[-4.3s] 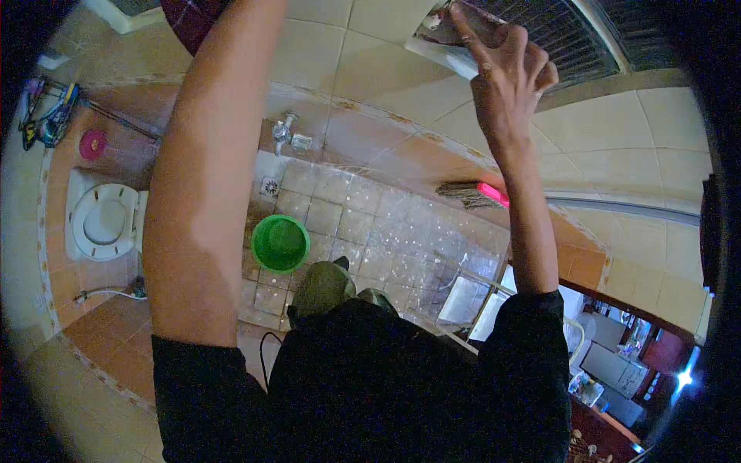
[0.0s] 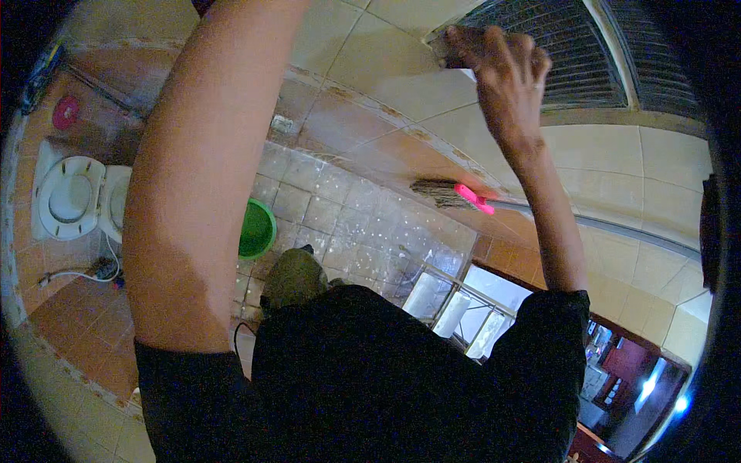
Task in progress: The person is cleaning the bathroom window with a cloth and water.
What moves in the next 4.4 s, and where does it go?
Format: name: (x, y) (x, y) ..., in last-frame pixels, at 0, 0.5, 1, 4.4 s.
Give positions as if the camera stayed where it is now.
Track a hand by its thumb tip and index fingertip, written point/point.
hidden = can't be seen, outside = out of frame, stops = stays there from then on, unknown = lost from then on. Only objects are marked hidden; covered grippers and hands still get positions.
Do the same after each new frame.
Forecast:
small reddish-brown scrubbing pad: (456, 46) (438, 55) (450, 59) (442, 39)
right hand: (495, 64)/(448, 32) (469, 87)/(442, 44) (455, 53)/(478, 50) (459, 22)/(481, 47)

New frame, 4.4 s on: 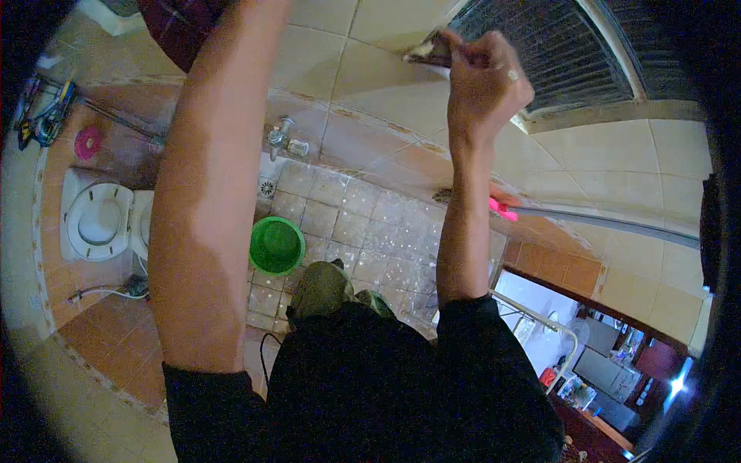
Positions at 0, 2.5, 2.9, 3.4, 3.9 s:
maroon plaid cloth: hidden (167, 2) outside outside outside
small reddish-brown scrubbing pad: (431, 51) (418, 60) (426, 67) (471, 98) (476, 99)
right hand: (446, 30)/(472, 53) (438, 45)/(463, 65) (446, 57)/(466, 77) (486, 87)/(502, 109) (502, 94)/(507, 103)

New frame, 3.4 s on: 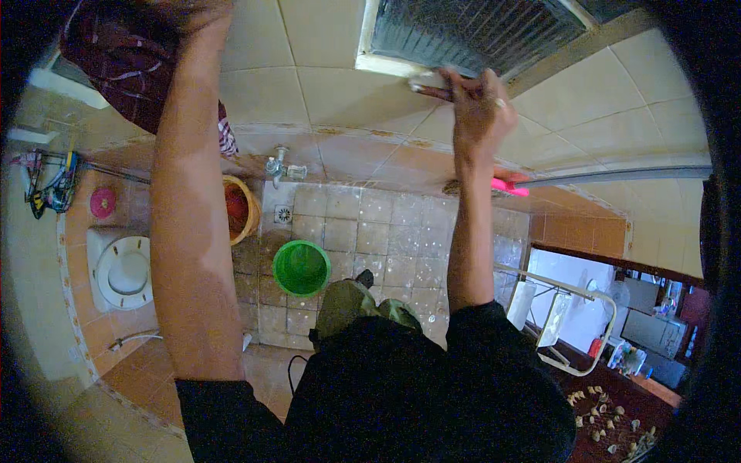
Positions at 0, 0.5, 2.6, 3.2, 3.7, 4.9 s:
maroon plaid cloth: (119, 67) (120, 65) (88, 68) (99, 54) (111, 51) (102, 56)
small reddish-brown scrubbing pad: (434, 86) (440, 85) (411, 80) (430, 79) (456, 84) (470, 68)
right hand: (446, 70)/(467, 87) (464, 72)/(471, 80) (458, 78)/(465, 87) (471, 80)/(479, 89) (483, 81)/(492, 98) (501, 74)/(539, 101)

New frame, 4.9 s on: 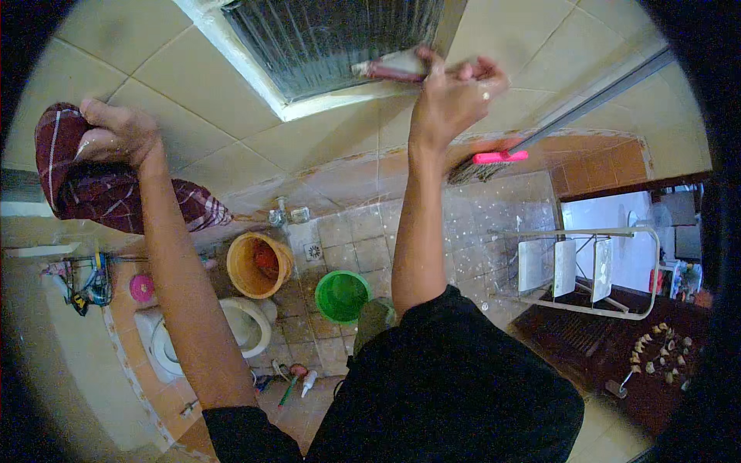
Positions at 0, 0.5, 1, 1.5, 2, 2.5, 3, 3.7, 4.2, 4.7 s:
small reddish-brown scrubbing pad: (391, 68) (385, 71) (387, 64) (384, 34) (369, 4) (383, 85) (324, 98) (387, 85) (390, 66) (375, 87)
right hand: (423, 58)/(472, 65) (412, 56)/(481, 84) (414, 47)/(484, 103) (408, 17)/(503, 70) outside/(528, 50) (407, 64)/(494, 94) (358, 74)/(480, 61) (400, 72)/(508, 62) (405, 57)/(521, 60) (407, 71)/(478, 73)

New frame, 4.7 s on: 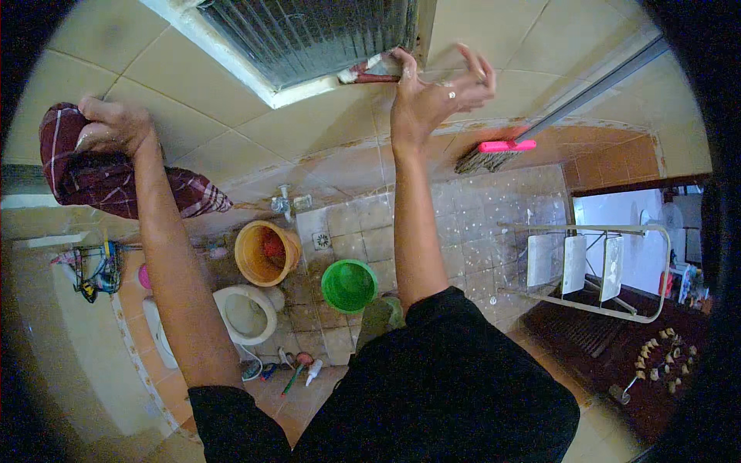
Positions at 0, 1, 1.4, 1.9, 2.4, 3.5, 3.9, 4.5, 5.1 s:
maroon plaid cloth: (93, 177) (98, 147) (90, 136) (94, 132) (128, 122) (103, 167) (100, 161) (98, 166) (108, 152)
small reddish-brown scrubbing pad: (372, 71) (460, 229) (469, 258) (499, 251) (453, 202) (441, 72) (422, 58) (409, 53) (424, 67)
left hand: (92, 95)/(99, 107) (99, 72)/(88, 104) (118, 61)/(92, 79) (121, 63)/(102, 85) (139, 50)/(121, 79) (98, 84)/(108, 87) (107, 73)/(101, 95) (90, 84)/(88, 113) (117, 68)/(99, 91)
right hand: (404, 54)/(478, 56) (454, 264)/(461, 237) (479, 294)/(472, 258) (504, 263)/(506, 248) (456, 211)/(451, 191) (427, 86)/(430, 56) (414, 75)/(416, 44) (398, 77)/(404, 43) (398, 86)/(404, 57)

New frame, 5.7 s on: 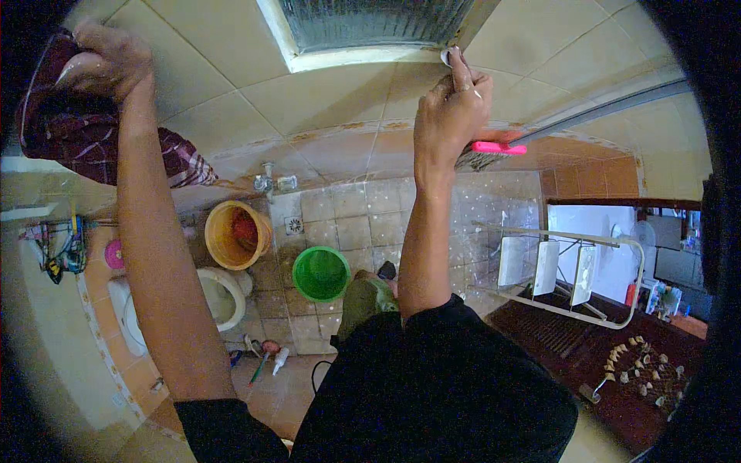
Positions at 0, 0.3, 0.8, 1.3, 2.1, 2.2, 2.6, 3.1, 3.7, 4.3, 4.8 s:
maroon plaid cloth: (72, 130) (69, 129) (89, 109) (59, 137) (71, 128) (69, 125) (67, 131) (68, 129) (77, 117) (86, 126) hidden
small reddish-brown scrubbing pad: (454, 63) (443, 59) (436, 64) (422, 58) (452, 62) (457, 64) (462, 65) (447, 80) (453, 88) (451, 104) (456, 278)
left hand: (88, 34)/(77, 53) (110, 30)/(76, 56) (101, 29)/(86, 46) (88, 35)/(69, 69) (85, 36)/(73, 47) (88, 30)/(75, 44) (101, 24)/(85, 45) (88, 32)/(83, 40) (104, 25)/(88, 45) (88, 42)/(73, 71) unknown
right hand: (449, 78)/(452, 51) (422, 83)/(431, 46) (409, 77)/(423, 45) (411, 81)/(415, 43) (444, 84)/(431, 51) (448, 89)/(438, 53) (449, 88)/(440, 52) (446, 90)/(443, 49) (451, 97)/(450, 52) (438, 121)/(434, 81) (457, 274)/(455, 264)

